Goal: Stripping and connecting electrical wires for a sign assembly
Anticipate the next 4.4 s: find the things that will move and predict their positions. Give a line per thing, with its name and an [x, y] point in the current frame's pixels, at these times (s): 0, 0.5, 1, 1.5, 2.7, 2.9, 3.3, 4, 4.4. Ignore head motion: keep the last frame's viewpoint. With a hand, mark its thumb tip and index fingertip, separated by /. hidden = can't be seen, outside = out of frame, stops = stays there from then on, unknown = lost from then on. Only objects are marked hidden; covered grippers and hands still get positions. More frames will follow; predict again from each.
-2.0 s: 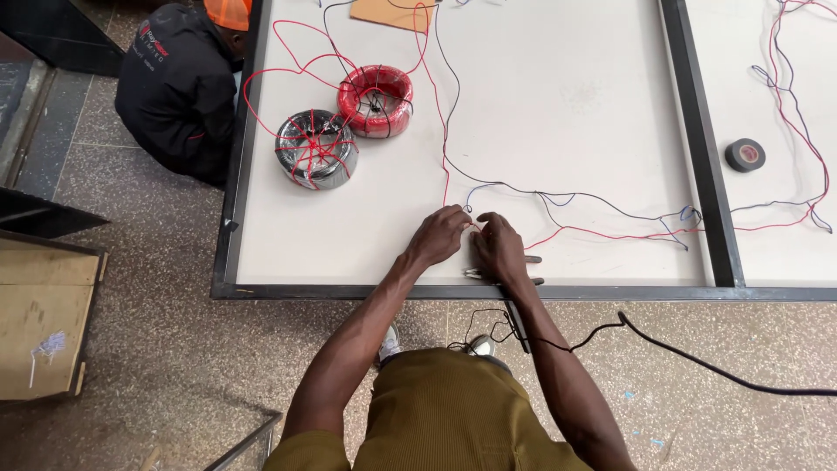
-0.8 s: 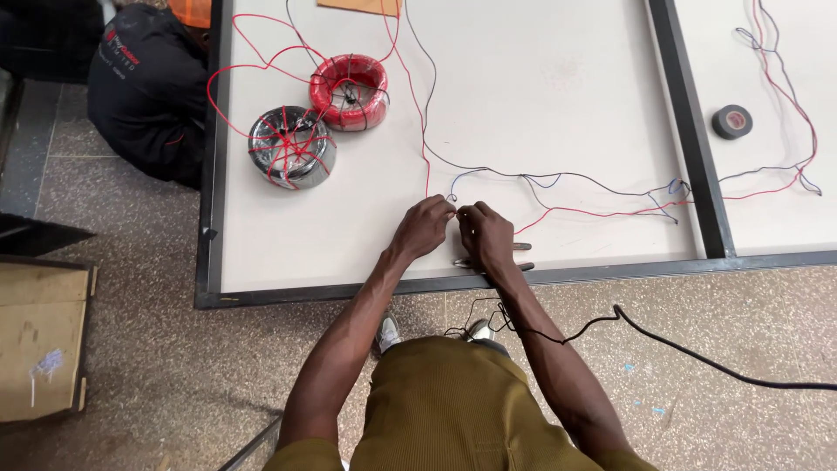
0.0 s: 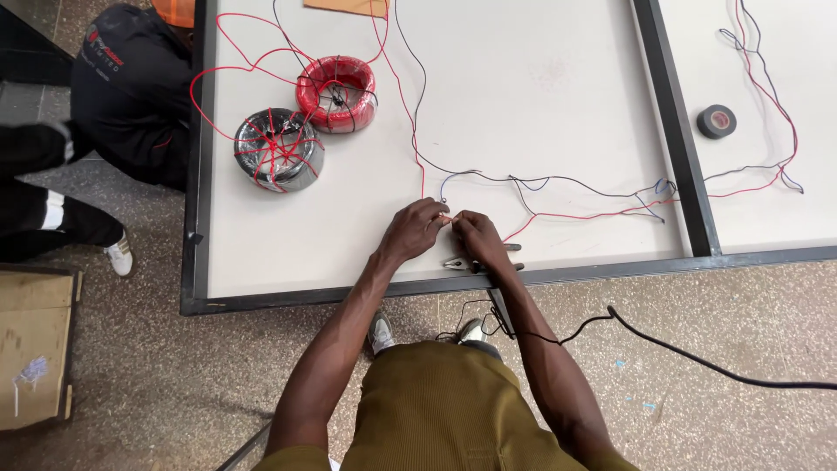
orange and black pliers: [476, 264] [476, 264] [476, 264] [476, 264] [452, 188] [452, 141] [430, 6] outside [443, 104]
long red wire: [447, 220] [444, 218] [438, 214] [434, 204] [431, 178] [432, 166] [426, 168] stops
left hand: [448, 218]/[449, 213] [443, 209]/[425, 203] [433, 210]/[417, 208] [425, 195]/[407, 199] [416, 162]/[411, 160] [427, 129]/[417, 109] [438, 100]/[431, 89] [425, 100]/[423, 88] [410, 102]/[409, 93]
right hand: [454, 219]/[452, 232] [454, 223]/[448, 230] [453, 224]/[451, 228] [463, 228]/[456, 220] [443, 204]/[453, 197] [442, 165]/[457, 145] [426, 19]/[436, 15] [448, 14]/[458, 7] [441, 134]/[448, 105]

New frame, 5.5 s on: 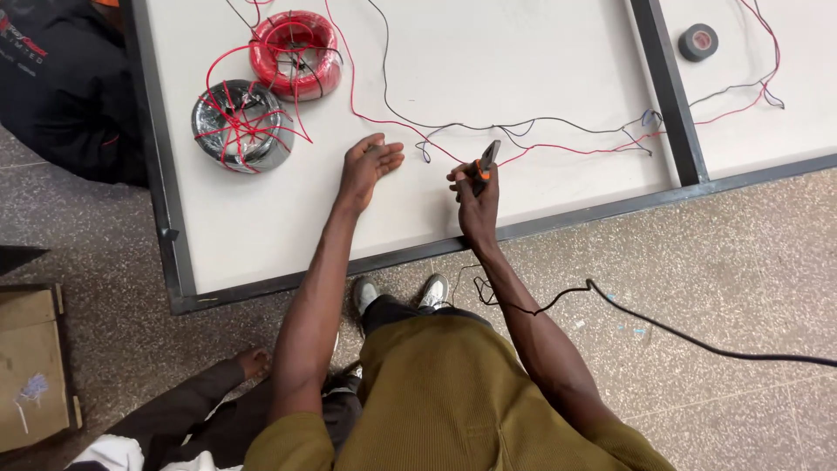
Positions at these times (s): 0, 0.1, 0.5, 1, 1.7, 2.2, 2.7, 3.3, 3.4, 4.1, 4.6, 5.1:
orange and black pliers: [484, 167] [479, 172] [447, 156] [446, 166] [443, 164] [443, 162] [431, 166] [432, 167] [415, 159] [390, 171] [384, 180] [374, 201]
long red wire: [412, 128] [412, 128] [407, 141] [429, 144] [428, 158] [430, 158] [422, 160] [398, 142] [393, 143] [375, 140] [383, 143] [383, 143]
left hand: [385, 145]/[386, 137] [384, 137]/[386, 126] [396, 135]/[399, 128] [427, 158]/[434, 136] [426, 150]/[424, 153] [423, 148]/[421, 145] [422, 161]/[417, 161] [376, 151]/[377, 137] [372, 157]/[373, 140] [379, 169]/[372, 151] [376, 177]/[378, 163] [357, 229]/[361, 214]
right hand: [459, 171]/[465, 166] [457, 172]/[463, 165] [434, 160]/[441, 149] [440, 164]/[449, 158] [436, 161]/[444, 159] [439, 161]/[445, 156] [425, 170]/[430, 159] [424, 173]/[429, 159] [401, 165]/[407, 150] [390, 176]/[396, 169] [381, 179]/[390, 172] [365, 192]/[369, 185]

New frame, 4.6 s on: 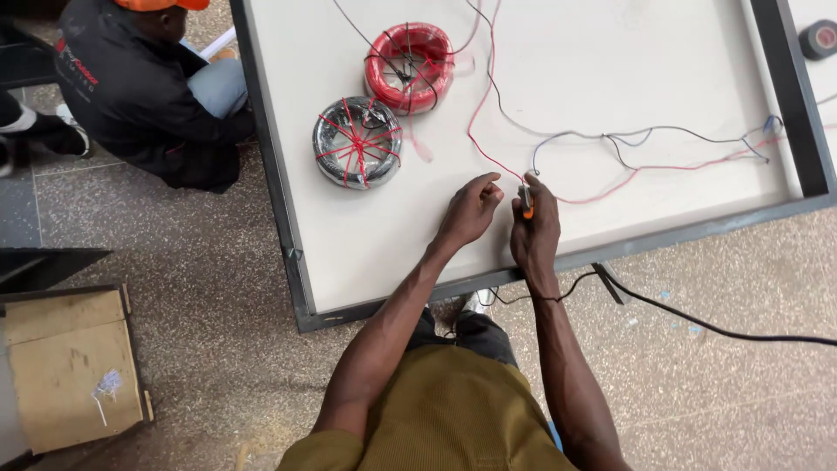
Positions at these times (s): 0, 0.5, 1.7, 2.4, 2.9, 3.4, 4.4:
orange and black pliers: [526, 200] [518, 221] [407, 308] [360, 242] [394, 163] [405, 157] [406, 122]
long red wire: [504, 167] [504, 167] [504, 167] [504, 167] [477, 147] [473, 150] [460, 133]
red wire coil: [409, 68] [409, 68] [409, 68] [409, 68] [409, 68] [409, 68] [406, 31]
left hand: [500, 192]/[500, 177] [488, 247]/[487, 231] [370, 283]/[379, 289] [351, 155]/[352, 163] [379, 129]/[404, 118] [384, 133]/[408, 135] [355, 68]/[383, 68]
right hand: [515, 197]/[525, 190] [505, 213]/[508, 205] [408, 287]/[412, 282] [370, 222]/[378, 223] [391, 139]/[401, 148] [402, 133]/[414, 138] [398, 106]/[410, 116]

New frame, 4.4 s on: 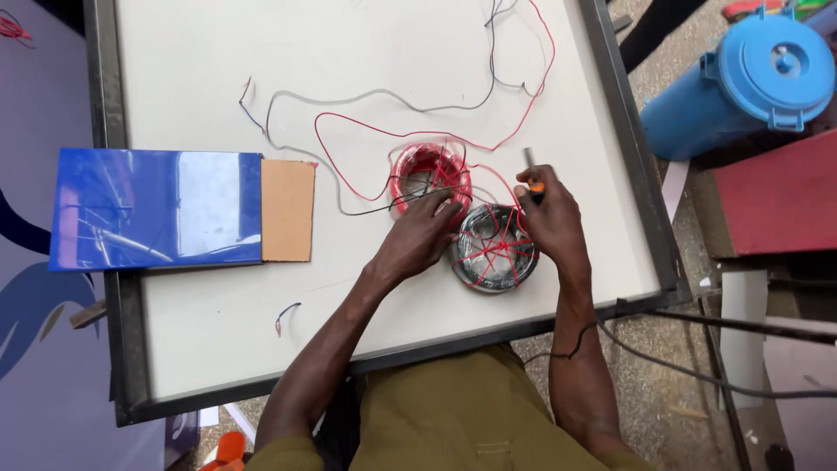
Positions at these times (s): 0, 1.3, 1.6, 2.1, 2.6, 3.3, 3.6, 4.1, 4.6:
orange and black pliers: [534, 181] [440, 116] [450, 120] [490, 109] [510, 129] [525, 135] [517, 115] [515, 111] [503, 106]
long red wire: [492, 149] [429, 78] [429, 93] [448, 100] [480, 117] [454, 49] stops
long black wire: [438, 109] [419, 91] [422, 89] [445, 96] [464, 131] [496, 83] [504, 80] [503, 66] [500, 76]
red wire coil: [430, 183] [408, 176] stops
left hand: [455, 238]/[462, 207] [421, 105]/[426, 85] [416, 91]/[417, 102] [444, 99]/[442, 109] [482, 99]/[485, 104] [492, 94]/[497, 80] [496, 83]/[501, 85] [496, 70]/[499, 74] [493, 84]/[496, 89]
right hand: [516, 188]/[522, 179] [446, 138]/[440, 95] [465, 138]/[456, 120] [473, 109]/[475, 97] [496, 110]/[500, 109] [509, 138]/[516, 113] [504, 129]/[506, 104] [509, 127]/[503, 104] [503, 113]/[497, 103]

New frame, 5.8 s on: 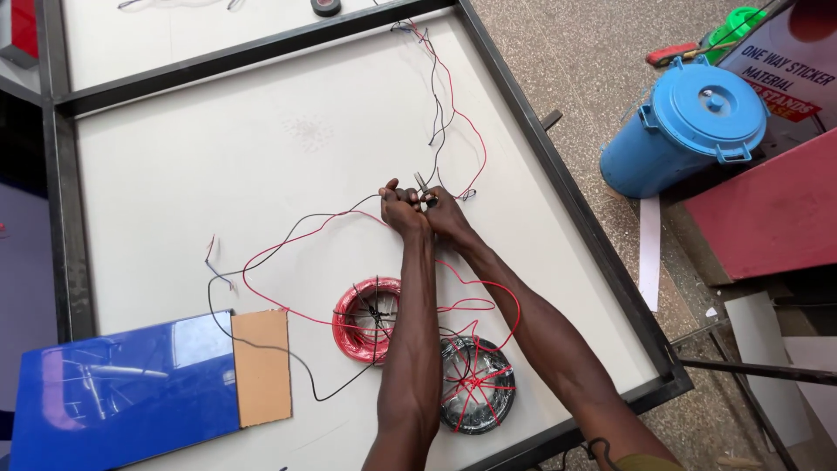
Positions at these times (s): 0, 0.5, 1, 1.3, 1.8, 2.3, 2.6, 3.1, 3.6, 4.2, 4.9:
orange and black pliers: [425, 194] [446, 190] [442, 211] [433, 190] [495, 213] [499, 220] [477, 220] [457, 192] [441, 182] [438, 179] [458, 183]
long black wire: [399, 192] [402, 198] [400, 189] [399, 187] [416, 194] [418, 196] [422, 195] [415, 187] [412, 187] [409, 185] [419, 168]
left hand: [379, 188]/[395, 179] [384, 195]/[396, 186] [372, 188]/[388, 176] [372, 186]/[386, 173] [410, 190]/[412, 182] [404, 193]/[405, 187] [430, 191]/[422, 187] [411, 183]/[407, 178] [404, 182]/[401, 176] [390, 180]/[405, 177] [415, 167]/[418, 171]
right hand: [427, 215]/[422, 197] [441, 202]/[438, 189] [447, 224]/[429, 202] [448, 222]/[435, 189] [490, 203]/[494, 202] [495, 217]/[504, 215] [483, 208]/[462, 209] [446, 219]/[446, 209] [429, 207]/[427, 195] [430, 204]/[427, 188] [450, 231]/[451, 183]

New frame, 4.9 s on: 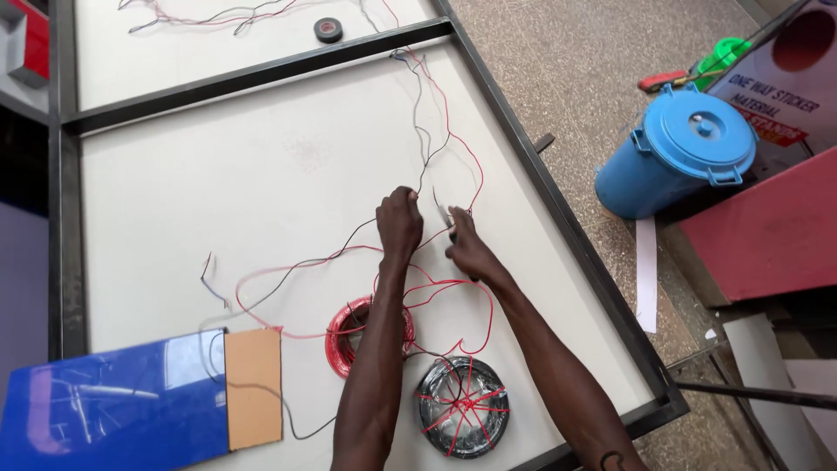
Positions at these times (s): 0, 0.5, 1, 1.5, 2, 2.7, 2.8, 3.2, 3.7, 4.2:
orange and black pliers: [449, 222] [450, 275] stops
long black wire: [415, 195] [429, 198] [429, 199] [413, 195] [436, 200] [429, 196] [428, 195] [428, 196] [430, 195] [437, 196]
left hand: [411, 193]/[414, 197] [436, 198]/[426, 191] [432, 197]/[431, 197] [417, 192]/[421, 201] [431, 204]/[436, 202] [448, 206]/[435, 209] [443, 201]/[433, 209] [436, 206]/[430, 208] [439, 205]/[433, 204] [446, 208]/[445, 204]
right hand: [446, 256]/[447, 209] [436, 202]/[439, 187] [438, 209]/[441, 197] [434, 205]/[437, 202] [441, 202]/[442, 195] [430, 190]/[429, 189] stops

